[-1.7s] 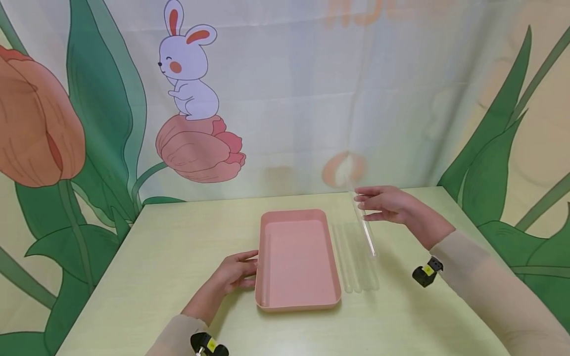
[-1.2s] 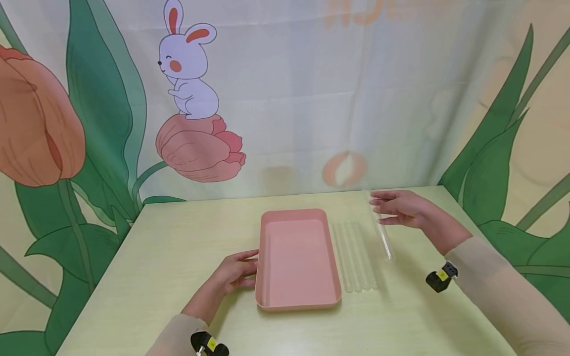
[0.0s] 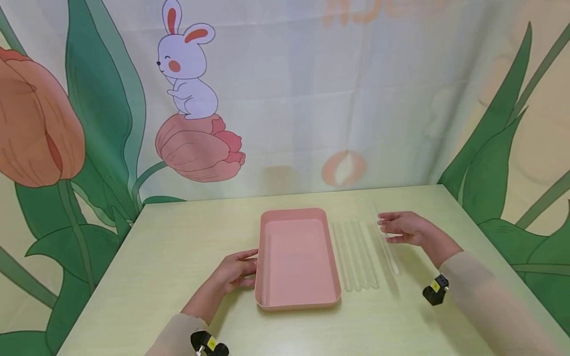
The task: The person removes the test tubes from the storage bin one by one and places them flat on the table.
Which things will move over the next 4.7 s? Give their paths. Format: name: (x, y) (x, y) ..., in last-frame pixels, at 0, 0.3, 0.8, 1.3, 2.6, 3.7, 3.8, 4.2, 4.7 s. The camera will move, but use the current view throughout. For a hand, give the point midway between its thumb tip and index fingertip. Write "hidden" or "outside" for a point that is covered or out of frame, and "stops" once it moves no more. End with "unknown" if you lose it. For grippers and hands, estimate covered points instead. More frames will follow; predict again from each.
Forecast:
clear glass test tube: (385, 238) (385, 244) (380, 251) (376, 252) (372, 254) (364, 252) stops
right hand: (363, 215) (363, 220) (358, 226) (356, 228) (354, 230) (357, 217) (357, 212) (349, 195) (334, 188)

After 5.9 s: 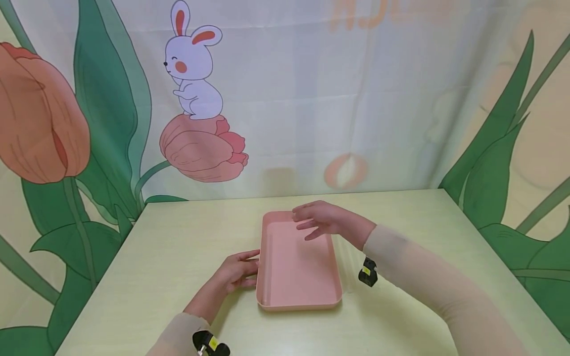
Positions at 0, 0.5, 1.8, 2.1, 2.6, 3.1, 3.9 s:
right hand: (287, 210) (277, 219) (264, 241) stops

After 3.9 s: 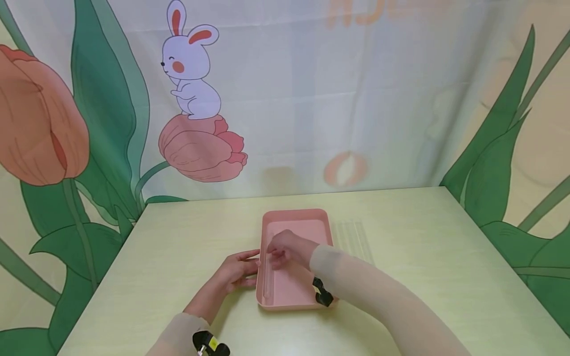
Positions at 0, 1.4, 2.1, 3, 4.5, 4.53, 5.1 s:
clear glass test tube: (268, 263) (280, 249) (295, 239) (327, 235) (374, 240) (375, 241) (379, 249)
right hand: (264, 243) (273, 225) (285, 216) (313, 212) (353, 215) (353, 215) (359, 224)

